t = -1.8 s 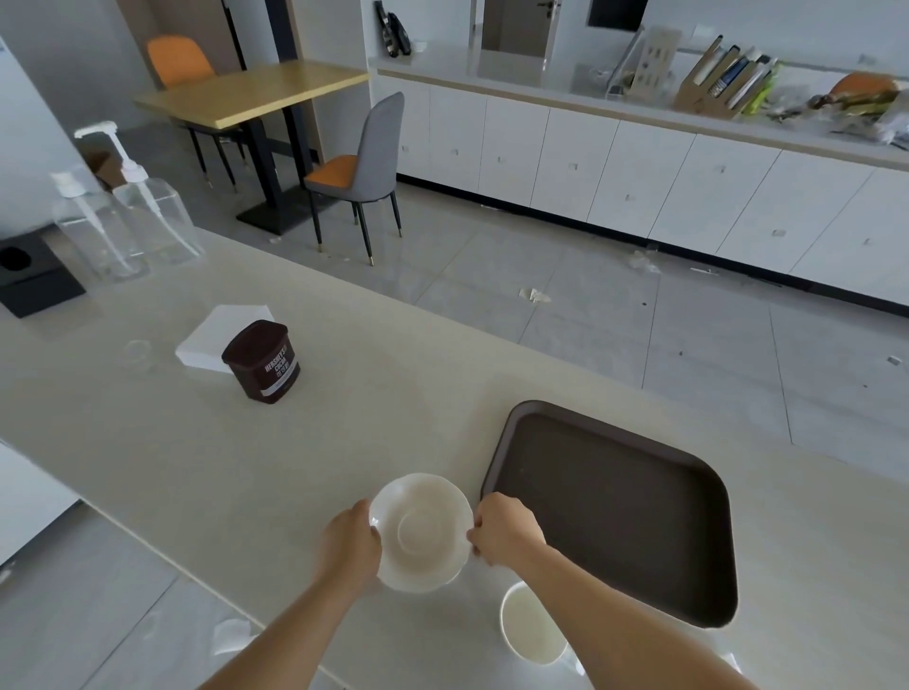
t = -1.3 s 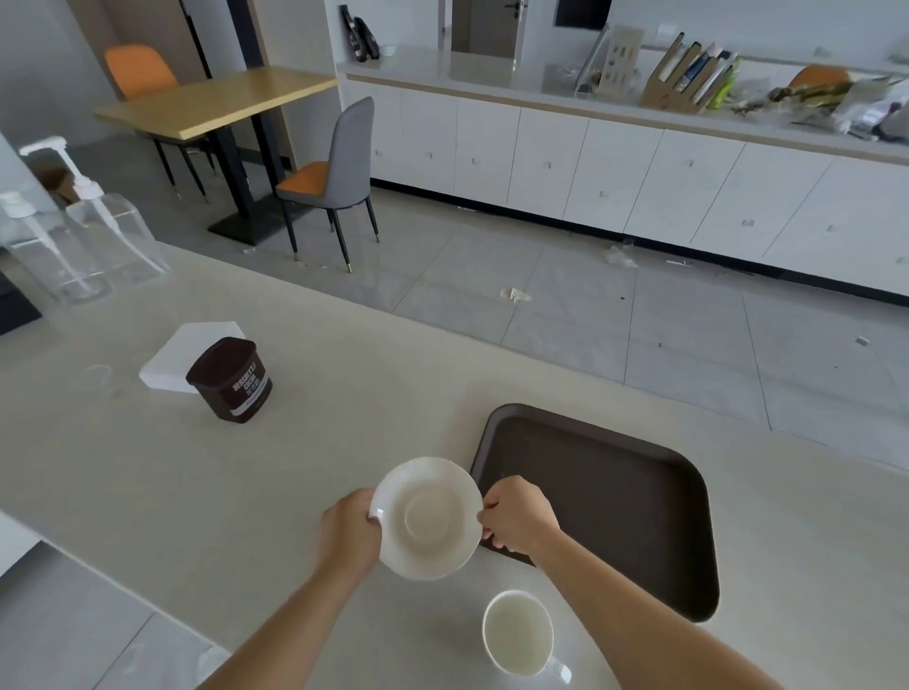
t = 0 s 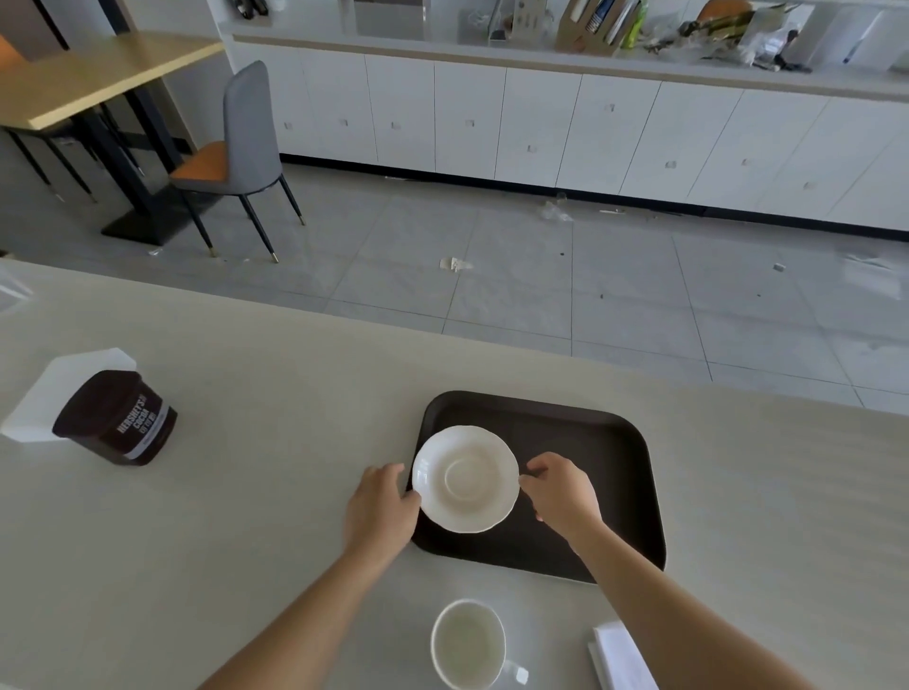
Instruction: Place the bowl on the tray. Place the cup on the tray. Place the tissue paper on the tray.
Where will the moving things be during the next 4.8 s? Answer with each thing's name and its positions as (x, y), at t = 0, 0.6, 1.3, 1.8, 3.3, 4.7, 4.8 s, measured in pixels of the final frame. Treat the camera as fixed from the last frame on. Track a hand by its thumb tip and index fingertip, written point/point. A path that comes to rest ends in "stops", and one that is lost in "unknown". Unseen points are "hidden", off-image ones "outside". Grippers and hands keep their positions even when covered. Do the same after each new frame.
white cup: (469, 646) (469, 646) (469, 645) (481, 638) (552, 515) stops
folded white tissue paper: (619, 660) (619, 660) (619, 660) (619, 660) (619, 660) (667, 674) (673, 644)
left hand: (405, 493)/(407, 473) (376, 533)/(366, 490) (376, 538)/(369, 500) stops
right hand: (525, 477)/(527, 467) (548, 582)/(530, 581) (502, 679)/(511, 657) (522, 651)/(524, 653) (617, 553)/(621, 543) (678, 625)/(693, 637) (690, 599)/(704, 607)

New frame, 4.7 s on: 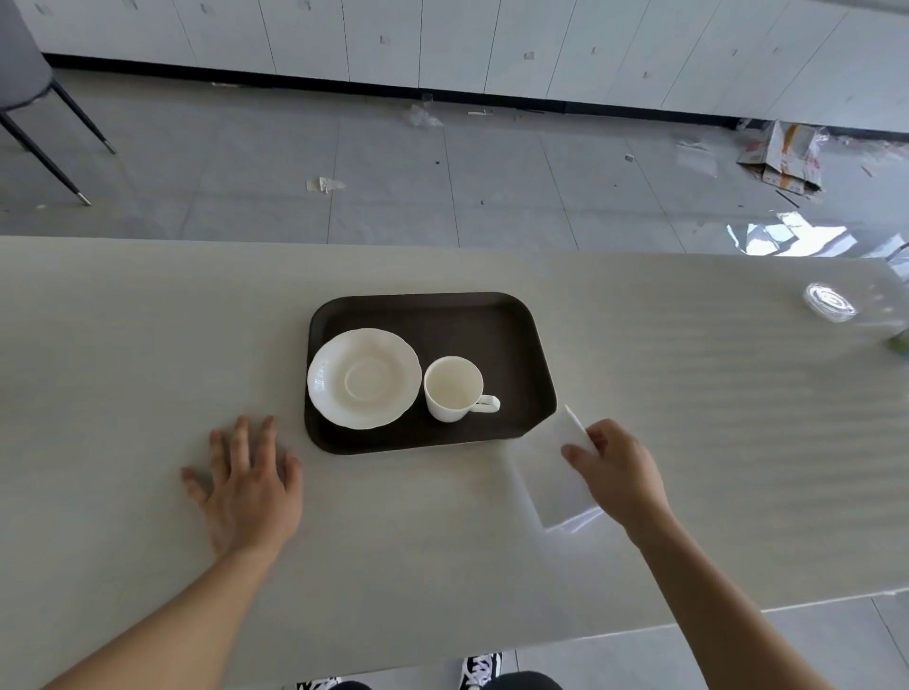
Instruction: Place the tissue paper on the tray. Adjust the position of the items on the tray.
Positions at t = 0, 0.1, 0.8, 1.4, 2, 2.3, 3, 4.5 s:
white shallow bowl: (364, 378) (364, 378) (364, 378) (364, 378) (366, 378) (366, 379) (365, 347) (357, 332)
folded white tissue paper: (560, 471) (561, 445) (532, 389) (515, 398) stops
right hand: (570, 446)/(581, 451) (576, 422)/(587, 425) (556, 383)/(554, 381) (542, 350)/(548, 329) (405, 340)/(416, 343) (405, 349)/(405, 347) (409, 333)/(410, 333) (453, 328)/(448, 330)

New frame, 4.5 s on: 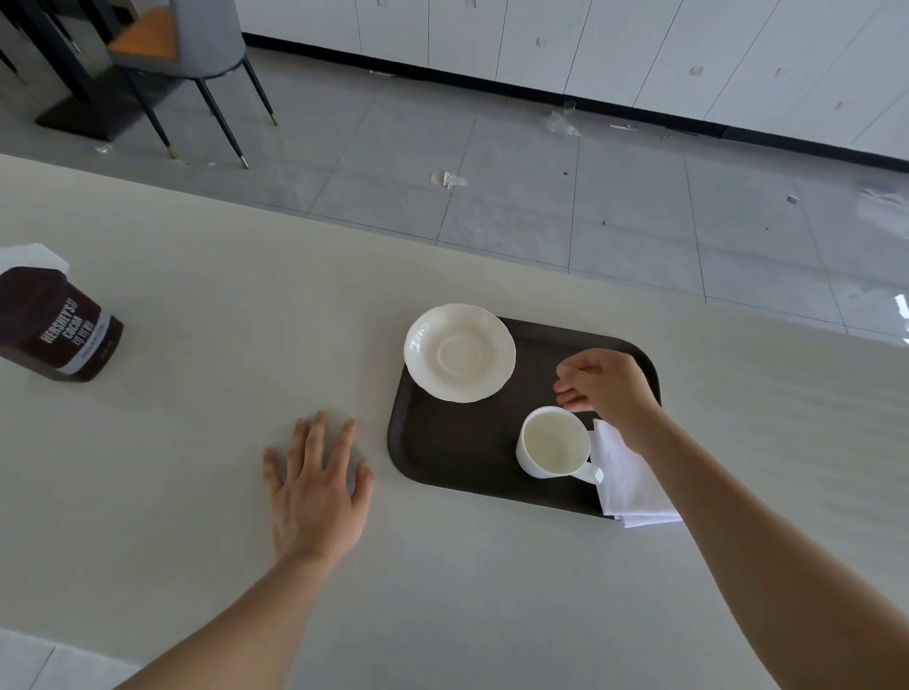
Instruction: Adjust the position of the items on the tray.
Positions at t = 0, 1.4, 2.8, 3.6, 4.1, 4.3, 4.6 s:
white cup: (554, 442) (558, 408) (549, 359) stops
right hand: (564, 373)/(558, 374) (577, 442)/(585, 456) (530, 390)/(551, 408) (540, 397)/(553, 416) (548, 402)/(562, 417) stops

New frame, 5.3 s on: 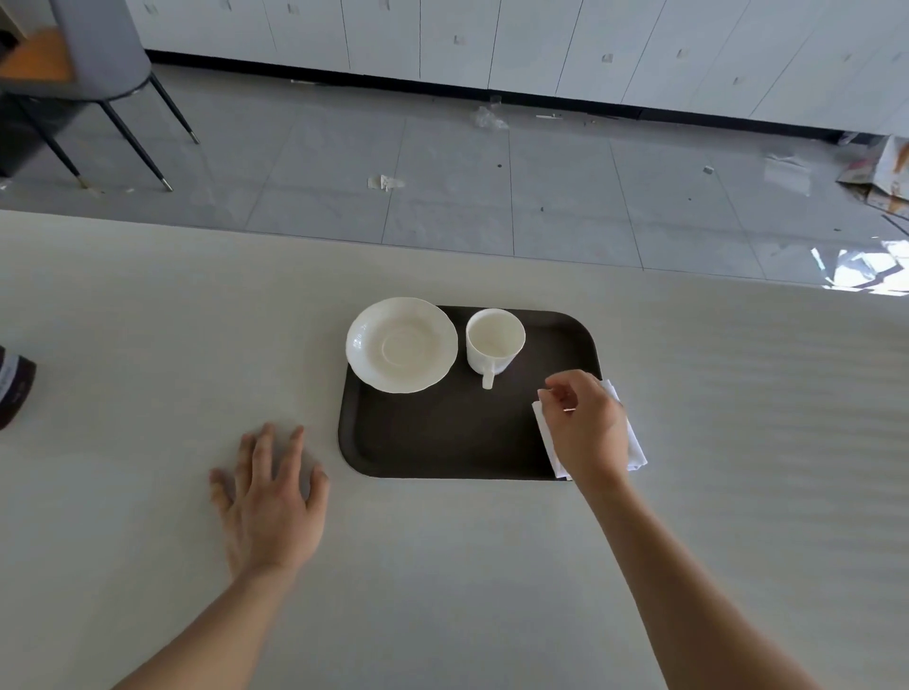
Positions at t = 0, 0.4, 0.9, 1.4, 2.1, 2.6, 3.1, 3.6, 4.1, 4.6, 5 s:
folded white tissue paper: (625, 437) (590, 432) (593, 409) (561, 365) (548, 365) (550, 357) (549, 353) stops
right hand: (549, 391)/(549, 388) (612, 427)/(636, 417) (619, 412)/(623, 413) (583, 369)/(594, 360) (539, 403)/(548, 369) (547, 398)/(536, 373) (542, 394)/(539, 355) (553, 352)/(557, 321) (541, 363)/(550, 342) (481, 379)/(495, 388) (491, 378)/(500, 393)

